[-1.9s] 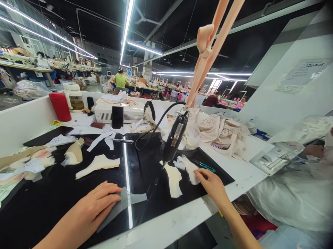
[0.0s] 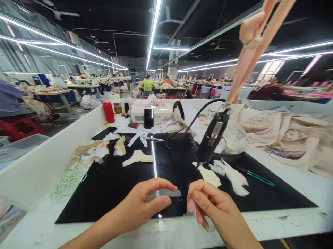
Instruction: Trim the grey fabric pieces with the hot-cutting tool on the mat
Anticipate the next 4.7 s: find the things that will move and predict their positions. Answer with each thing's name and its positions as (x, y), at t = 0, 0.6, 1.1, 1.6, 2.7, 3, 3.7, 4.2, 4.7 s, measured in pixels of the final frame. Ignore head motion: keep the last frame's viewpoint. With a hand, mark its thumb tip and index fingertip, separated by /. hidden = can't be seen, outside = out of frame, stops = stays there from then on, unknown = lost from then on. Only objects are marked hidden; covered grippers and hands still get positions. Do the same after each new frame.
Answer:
translucent grey fabric piece: (189, 216) (175, 201) (172, 203) (167, 195) (164, 191) (165, 192) (165, 199) (172, 200) (166, 197)
left hand: (171, 199)/(175, 192) (172, 213)/(168, 213) (166, 211)/(159, 210) (155, 187)/(144, 198) (150, 186)/(143, 189) (148, 187)/(142, 189) (161, 196)/(162, 196) (153, 203)/(161, 201) (167, 193)/(160, 202)
right hand: (189, 187)/(189, 204) (191, 185)/(172, 191) (182, 188)/(182, 199) (182, 187)/(190, 209) unknown

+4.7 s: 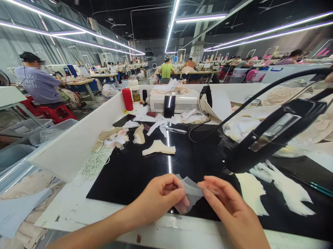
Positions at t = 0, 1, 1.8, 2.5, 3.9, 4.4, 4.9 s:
translucent grey fabric piece: (190, 194) (182, 188) (178, 190) (182, 187) (181, 186) (185, 190) (190, 198)
left hand: (193, 191)/(183, 197) (174, 187)/(172, 187) (171, 189)/(168, 195) (184, 194)/(181, 193) (188, 200)/(184, 191) (190, 206)/(182, 196) (193, 214)/(185, 201)
right hand: (203, 187)/(203, 183) (190, 185)/(185, 185) (185, 186)/(182, 186) (185, 186)/(181, 186) (187, 187)/(182, 183) unknown

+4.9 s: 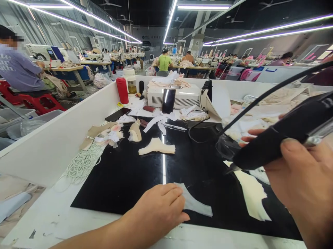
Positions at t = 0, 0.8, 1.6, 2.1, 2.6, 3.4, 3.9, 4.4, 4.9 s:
black hot-cutting tool: (291, 133) (252, 146) (252, 146) (252, 145) (241, 144) hidden hidden hidden hidden
translucent grey fabric piece: (187, 199) (187, 199) hidden hidden hidden (188, 198) (191, 199) (199, 201) hidden
translucent grey fabric piece: (188, 200) (188, 201) (188, 201) (188, 200) (188, 200) (187, 199) (187, 198) (192, 198) (202, 202)
left hand: (191, 218)/(182, 203) (193, 220)/(181, 203) (192, 220)/(182, 202) (193, 220)/(182, 203) (191, 222)/(182, 202) (193, 229)/(187, 202) (189, 224)/(186, 202) (199, 233)/(194, 204) (205, 238)/(204, 206)
right hand: (277, 145)/(243, 131) (211, 156)/(219, 146) (212, 153)/(224, 146) (209, 152)/(220, 145) (204, 149)/(215, 145) (235, 161)/(246, 149) (253, 178)/(264, 162) (255, 175)/(265, 164) (256, 170)/(269, 161)

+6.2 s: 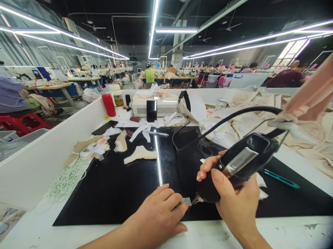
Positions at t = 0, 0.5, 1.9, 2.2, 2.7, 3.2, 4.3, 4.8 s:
black hot-cutting tool: (238, 166) (234, 162) (199, 161) (190, 161) (183, 164) (184, 166) (181, 165) (183, 171)
translucent grey fabric piece: (186, 201) (186, 197) (160, 200) (156, 204) (154, 208) (154, 209) (154, 211) (149, 212)
left hand: (189, 234)/(187, 207) (183, 228)/(186, 204) (151, 216)/(149, 203) (150, 213)/(148, 204) (148, 215)/(146, 211) (149, 213)/(147, 215) (143, 221)/(148, 216) (139, 217)/(144, 216)
right hand: (210, 166)/(220, 159) (202, 165)/(215, 162) (167, 171)/(182, 157) (159, 171)/(174, 156) (154, 175)/(168, 168) (152, 176)/(166, 160) (149, 178)/(166, 160) (153, 180)/(166, 163)

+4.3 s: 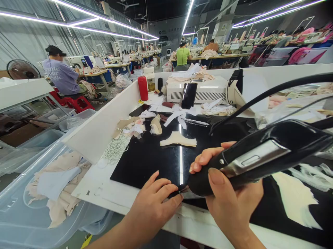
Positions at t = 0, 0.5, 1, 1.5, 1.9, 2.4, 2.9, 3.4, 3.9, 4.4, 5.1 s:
black hot-cutting tool: (260, 158) (263, 165) (272, 162) (301, 152) (281, 147) (275, 150) (273, 159) (267, 167) (307, 155) (297, 147) (301, 157)
translucent grey fabric piece: hidden hidden (190, 191) (202, 191) (205, 191) (204, 192) (201, 188) (198, 184) (196, 180) (195, 182) (193, 186)
translucent grey fabric piece: (188, 194) (185, 193) (190, 191) (202, 191) (205, 191) (204, 192) (204, 194) (197, 193) (196, 180) (195, 182) (193, 186)
left hand: (177, 199)/(182, 197) (176, 195)/(179, 195) (177, 195)/(182, 194) (193, 201)/(211, 181) (198, 214)/(211, 182) (198, 219)/(211, 181) (198, 218)/(210, 183) (197, 216)/(212, 180) (180, 172)/(181, 176) (199, 189)/(203, 176) (201, 210)/(203, 176)
right hand: (206, 163)/(225, 148) (210, 166)/(226, 152) (218, 162)/(232, 149) (243, 150)/(269, 140) (231, 147)/(253, 137) (227, 147)/(250, 138) (228, 156)/(249, 144) (225, 166)/(239, 150) (252, 150)/(277, 139) (239, 147)/(262, 138) (239, 156)/(259, 145)

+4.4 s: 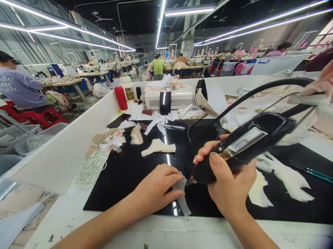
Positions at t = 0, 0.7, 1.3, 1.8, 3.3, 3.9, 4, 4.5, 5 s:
black hot-cutting tool: (245, 145) (248, 153) (261, 168) (269, 164) (263, 156) (256, 162) (258, 163) (251, 170) (285, 156)
translucent grey fabric piece: (180, 189) (179, 193) (180, 195) (182, 188) (188, 191) (187, 189) (187, 189) (185, 191) (192, 195)
translucent grey fabric piece: (180, 189) (179, 193) (180, 195) (182, 188) (188, 191) (187, 189) (187, 189) (185, 191) (192, 195)
left hand: (184, 195)/(186, 181) (189, 218)/(187, 181) (187, 220)/(187, 181) (182, 196)/(184, 182) (182, 203)/(189, 200) (184, 217)/(192, 203) (186, 219)/(192, 202) (186, 217)/(190, 205) (193, 223)/(193, 203)
right hand: (206, 150)/(222, 140) (207, 159)/(221, 146) (219, 175)/(226, 157) (221, 171)/(233, 155) (216, 161)/(233, 149) (211, 169)/(226, 153) (210, 168)/(225, 154) (205, 178)/(218, 162) (234, 156)/(257, 147)

